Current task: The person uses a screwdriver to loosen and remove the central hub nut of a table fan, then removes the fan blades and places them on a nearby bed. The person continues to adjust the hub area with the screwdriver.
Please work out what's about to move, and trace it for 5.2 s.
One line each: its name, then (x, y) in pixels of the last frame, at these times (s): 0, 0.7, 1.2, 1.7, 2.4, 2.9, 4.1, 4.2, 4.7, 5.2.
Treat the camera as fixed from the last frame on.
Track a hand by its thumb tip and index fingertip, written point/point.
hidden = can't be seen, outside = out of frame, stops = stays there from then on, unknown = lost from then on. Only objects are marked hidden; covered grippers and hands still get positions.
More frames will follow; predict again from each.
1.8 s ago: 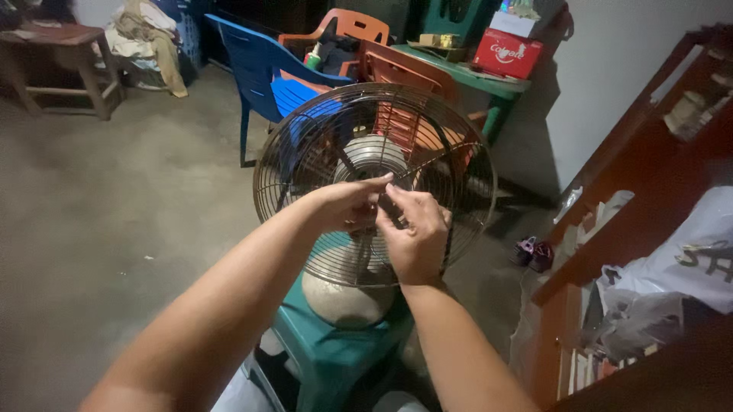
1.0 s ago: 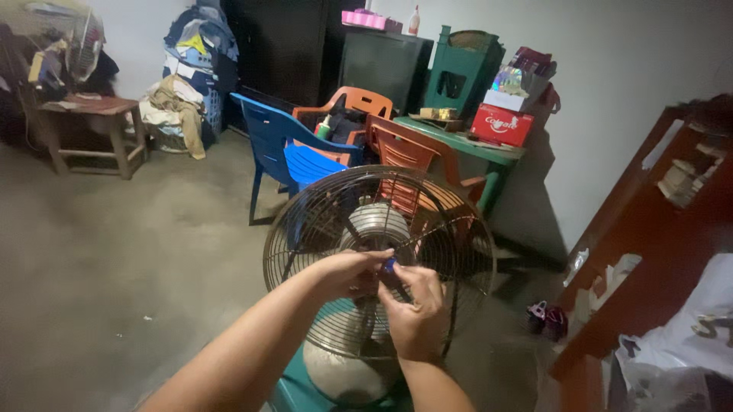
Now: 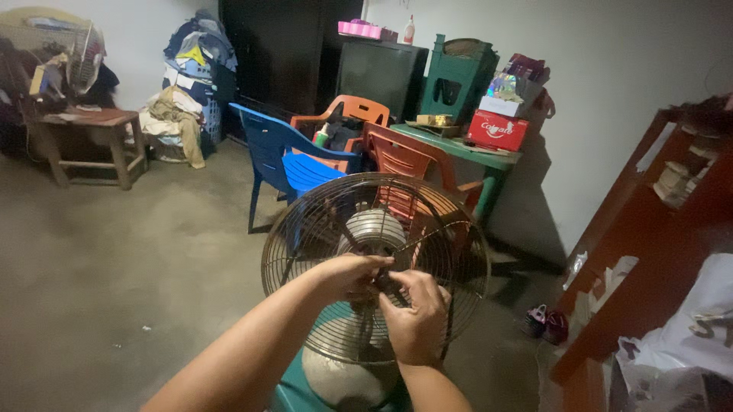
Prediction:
right hand: (379, 299)/(394, 274) (379, 295)/(387, 269) (375, 291)/(391, 274) (379, 295)/(386, 271) (377, 297)/(395, 275) (380, 297)/(389, 270) (382, 294)/(392, 270) (383, 292)/(395, 267) (387, 296)/(402, 265) (394, 300)/(390, 270)

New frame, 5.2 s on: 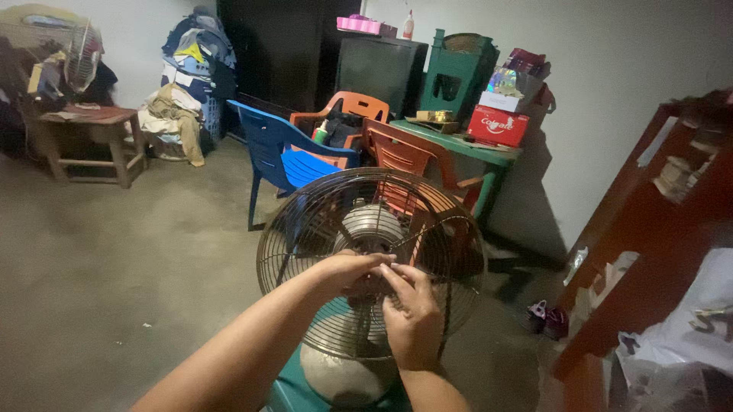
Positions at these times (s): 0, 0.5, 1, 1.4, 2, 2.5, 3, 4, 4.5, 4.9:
right hand: (390, 297)/(386, 267) (383, 292)/(391, 268) (386, 295)/(391, 261) (386, 298)/(392, 269) (384, 296)/(392, 270) (386, 303)/(389, 263) (388, 301)/(388, 270) (390, 298)/(389, 269) (389, 303)/(387, 274) (384, 300)/(400, 277)

